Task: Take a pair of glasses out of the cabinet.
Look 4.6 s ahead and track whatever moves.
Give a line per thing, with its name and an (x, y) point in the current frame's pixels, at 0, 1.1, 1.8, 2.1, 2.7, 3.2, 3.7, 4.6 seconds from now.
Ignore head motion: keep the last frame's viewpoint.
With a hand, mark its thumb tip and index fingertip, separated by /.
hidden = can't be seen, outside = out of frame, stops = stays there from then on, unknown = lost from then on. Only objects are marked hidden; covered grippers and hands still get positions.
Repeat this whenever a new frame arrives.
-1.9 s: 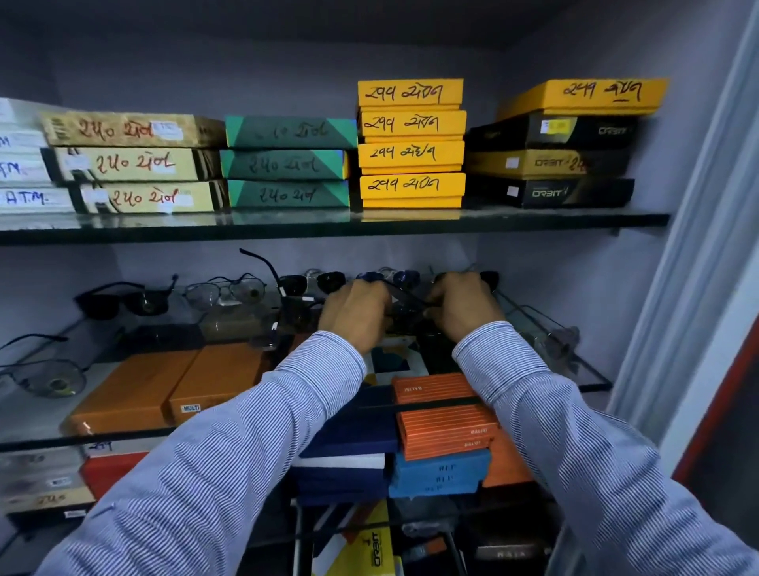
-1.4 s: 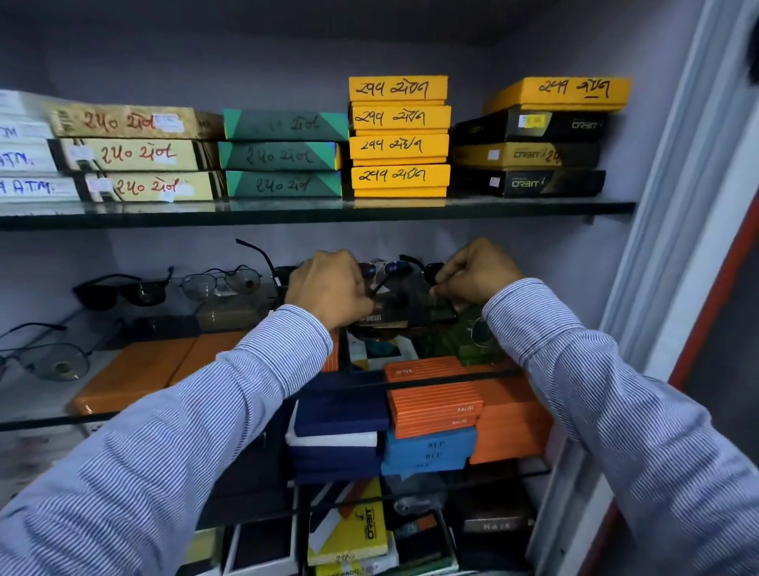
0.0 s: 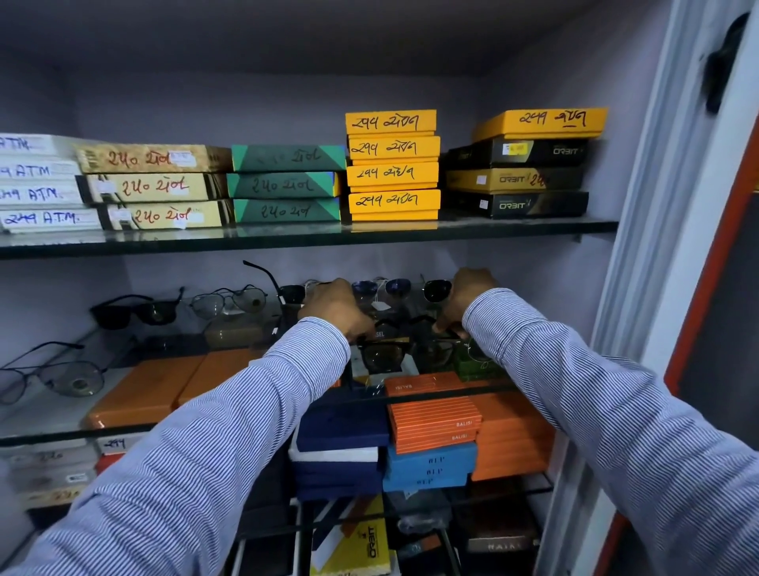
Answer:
black sunglasses: (407, 353) (376, 337) stops
dark-framed glasses with lightly tinted lenses: hidden (306, 319) (311, 323) (306, 320) (302, 331) (293, 352) (285, 369) (277, 373)
left hand: (381, 334)/(356, 319) (271, 318)/(278, 312) (281, 321)/(283, 315) (274, 306)/(276, 297) (269, 321)/(259, 315) (233, 334)/(225, 336) (229, 347)/(222, 348) (231, 346)/(213, 336)
right hand: (433, 329)/(454, 305) (333, 299)/(344, 288) (326, 312)/(341, 305) (335, 297)/(343, 289) (332, 307)/(331, 306) (332, 316)/(354, 311) (327, 333)/(346, 316) (322, 334)/(339, 312)

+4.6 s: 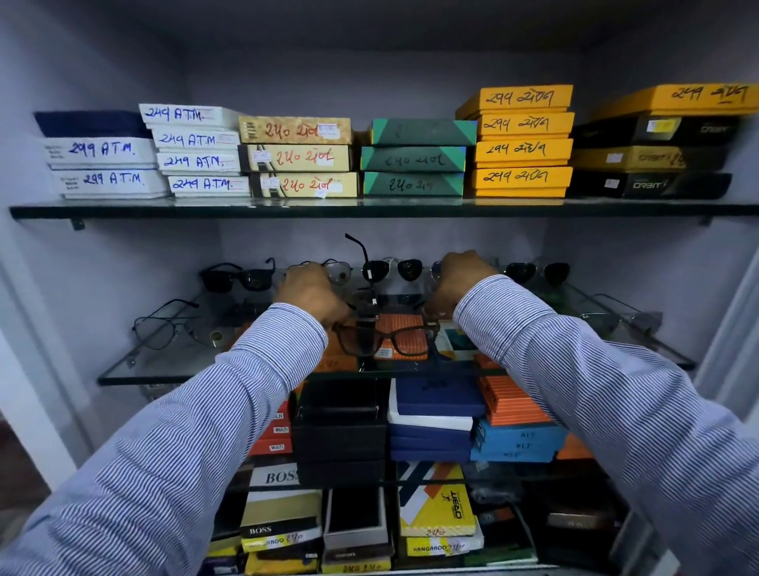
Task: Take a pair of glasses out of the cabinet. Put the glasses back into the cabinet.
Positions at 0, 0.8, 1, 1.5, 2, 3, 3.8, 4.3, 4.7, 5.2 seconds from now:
translucent-framed glasses with black arms: (362, 303) (358, 301) (366, 298) (370, 284) (344, 316) (355, 323) (285, 304) (272, 327) (278, 325) (285, 325)
left hand: (349, 311)/(332, 300) (336, 309)/(327, 298) (337, 308)/(328, 298) (332, 279)/(323, 274) (300, 250)/(320, 260) (341, 295)/(338, 261) (258, 283)/(246, 281) (239, 300)/(230, 298) (232, 289)/(223, 297) (248, 299)/(233, 287)
right hand: (430, 306)/(443, 286) (355, 294)/(374, 284) (379, 280)/(394, 276) (403, 274)/(415, 270) (396, 271)/(398, 265) (394, 252)/(389, 238) (333, 292)/(340, 295) (324, 296)/(330, 300) (334, 288)/(347, 298) (326, 302)/(350, 291)

